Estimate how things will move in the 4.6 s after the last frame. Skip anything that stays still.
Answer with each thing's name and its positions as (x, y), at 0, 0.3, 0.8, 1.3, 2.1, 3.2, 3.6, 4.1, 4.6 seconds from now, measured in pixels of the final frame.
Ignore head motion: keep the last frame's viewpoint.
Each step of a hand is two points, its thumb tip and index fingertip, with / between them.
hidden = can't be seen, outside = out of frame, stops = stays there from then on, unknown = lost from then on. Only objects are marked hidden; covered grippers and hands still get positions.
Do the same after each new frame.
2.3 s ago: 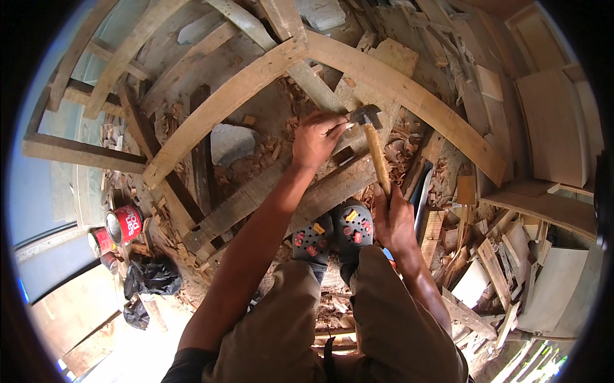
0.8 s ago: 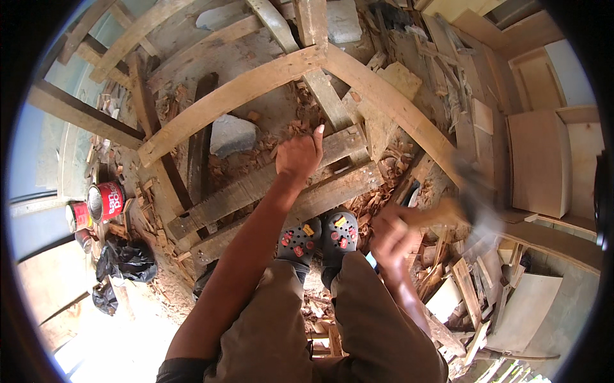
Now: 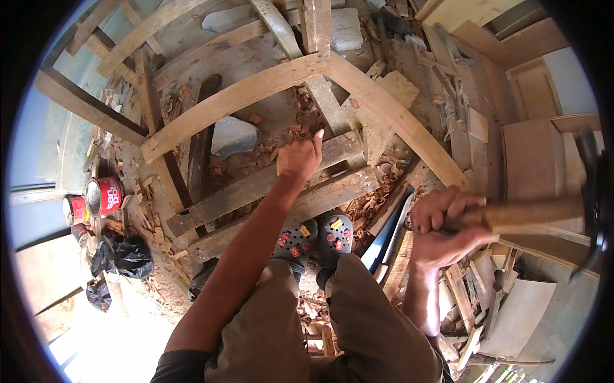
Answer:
claw hammer with wooden handle: (523, 214) (360, 197) (444, 161) (389, 200) (371, 193) (379, 184) (494, 264) (374, 180) (386, 190)
left hand: (321, 133)/(307, 156) (326, 133)/(312, 153) (321, 132)/(308, 155) (324, 131)/(313, 156) (324, 135)/(312, 158) (328, 130)/(316, 154) (323, 133)/(312, 157) (332, 131)/(320, 153) (331, 130)/(317, 150)
right hand: (490, 237)/(448, 211) (356, 221)/(359, 221) (423, 197)/(395, 202) (379, 221)/(370, 228) (367, 222)/(358, 232) (372, 208)/(363, 218) (469, 266)/(430, 236) (370, 203)/(360, 217) (380, 211)/(375, 223)

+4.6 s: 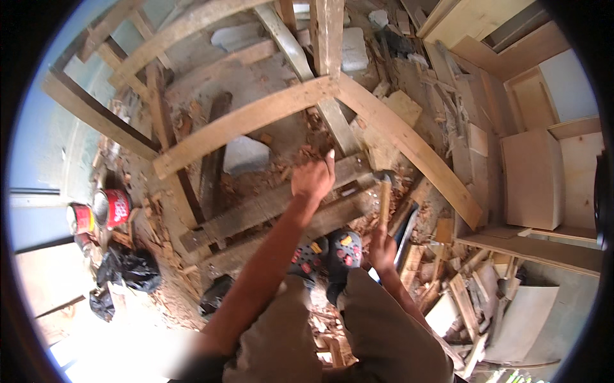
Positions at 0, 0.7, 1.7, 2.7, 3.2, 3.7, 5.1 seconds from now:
claw hammer with wooden handle: (384, 208) (532, 253) (412, 206) (372, 198) (431, 225) (374, 193) (368, 195)
right hand: (379, 227)/(374, 239) (503, 263)/(463, 237) (402, 227)/(386, 226) (370, 222)/(364, 237) (394, 238)/(380, 236) (371, 219)/(367, 233) (371, 215)/(366, 236)

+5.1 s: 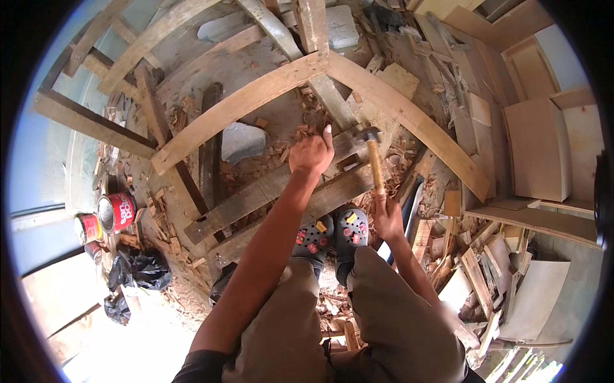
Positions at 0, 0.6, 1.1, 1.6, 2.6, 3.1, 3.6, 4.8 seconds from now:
claw hammer with wooden handle: (376, 169) (388, 190) (381, 198) (390, 200) (410, 235) (412, 239) (405, 265) (419, 292)
left hand: (329, 125)/(319, 147) (312, 147)/(294, 166) (297, 149)/(283, 168) (311, 164)/(292, 158) (283, 181)/(263, 167) (197, 254)/(188, 221) (163, 306)/(181, 295) (467, 326)/(466, 312)
right hand: (380, 190)/(376, 212) (393, 213)/(380, 235) (382, 218)/(371, 234) (382, 217)/(375, 235) (385, 219)/(381, 229) (406, 208)/(400, 216) (388, 250)/(392, 241) (432, 310)/(432, 311)

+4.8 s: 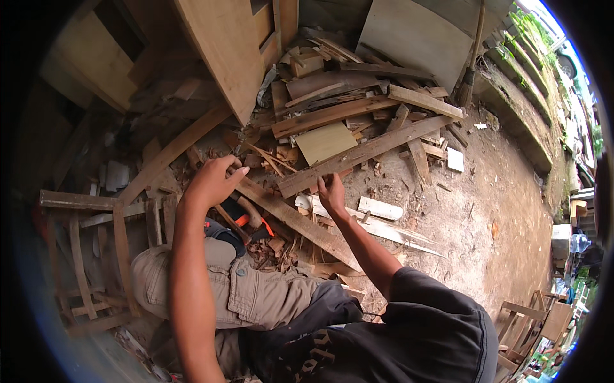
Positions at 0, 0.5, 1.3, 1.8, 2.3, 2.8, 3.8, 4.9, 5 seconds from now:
short pale wooden plank: (425, 101) (425, 101) (425, 101) (430, 103) (362, 76) (76, 247) (141, 265) (141, 273) (143, 270)
left hand: (245, 170)/(238, 168) (273, 149)/(262, 138) (273, 110)/(268, 111) (268, 139)/(265, 137) (175, 165)/(176, 164) (153, 191)/(125, 187) (149, 285)/(150, 275) (156, 317)/(157, 323) (161, 310)/(161, 313)
right hand: (318, 179)/(326, 177) (326, 188)/(334, 175) (379, 152)/(386, 144) (402, 99)/(405, 86) (361, 88)/(357, 67) (112, 221)/(69, 191) (138, 195)/(146, 181) (142, 205)/(145, 194) (145, 210)/(146, 197)

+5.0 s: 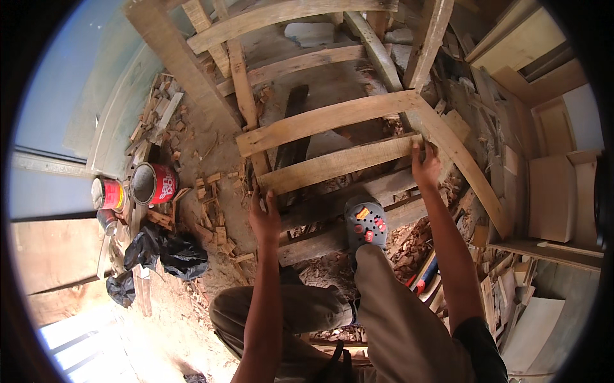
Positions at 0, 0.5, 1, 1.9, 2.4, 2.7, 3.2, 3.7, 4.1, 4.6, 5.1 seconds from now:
short pale wooden plank: (340, 163) (342, 162) (321, 85) (318, 85) (327, 82) (318, 67) (315, 69) (318, 70) (322, 69) (319, 71) (313, 72)
left hand: (269, 192)/(257, 185) (269, 190)/(259, 185) (241, 115)/(231, 116) (273, 116)/(266, 95) (275, 116)/(263, 91) (271, 98)/(260, 72) (262, 104)/(234, 91) (260, 104)/(236, 88) (264, 104)/(239, 88) (282, 104)/(257, 81) (292, 119)/(270, 103)
right hand: (414, 146)/(425, 142) (407, 155)/(426, 142) (387, 81)/(401, 75) (370, 91)/(377, 69) (375, 80)/(366, 61) (374, 74)/(370, 51) (378, 84)/(396, 58) (378, 76)/(399, 63) (380, 78)/(401, 64) (383, 82)/(398, 65) (366, 84)/(373, 56)

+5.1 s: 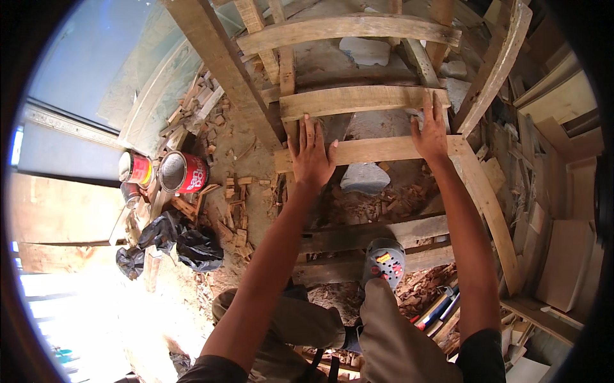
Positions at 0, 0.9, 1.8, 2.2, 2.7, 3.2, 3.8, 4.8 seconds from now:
left hand: (335, 141)/(315, 120) (337, 141)/(316, 120) (343, 210)/(331, 188) (390, 273)/(408, 261) unknown
right hand: (416, 119)/(428, 90) (388, 114)/(384, 83) (419, 226)/(430, 211) (463, 301)/(463, 295) (453, 374)/(449, 373) (424, 359)/(448, 358) (434, 380)/outside (481, 365)/(485, 371)

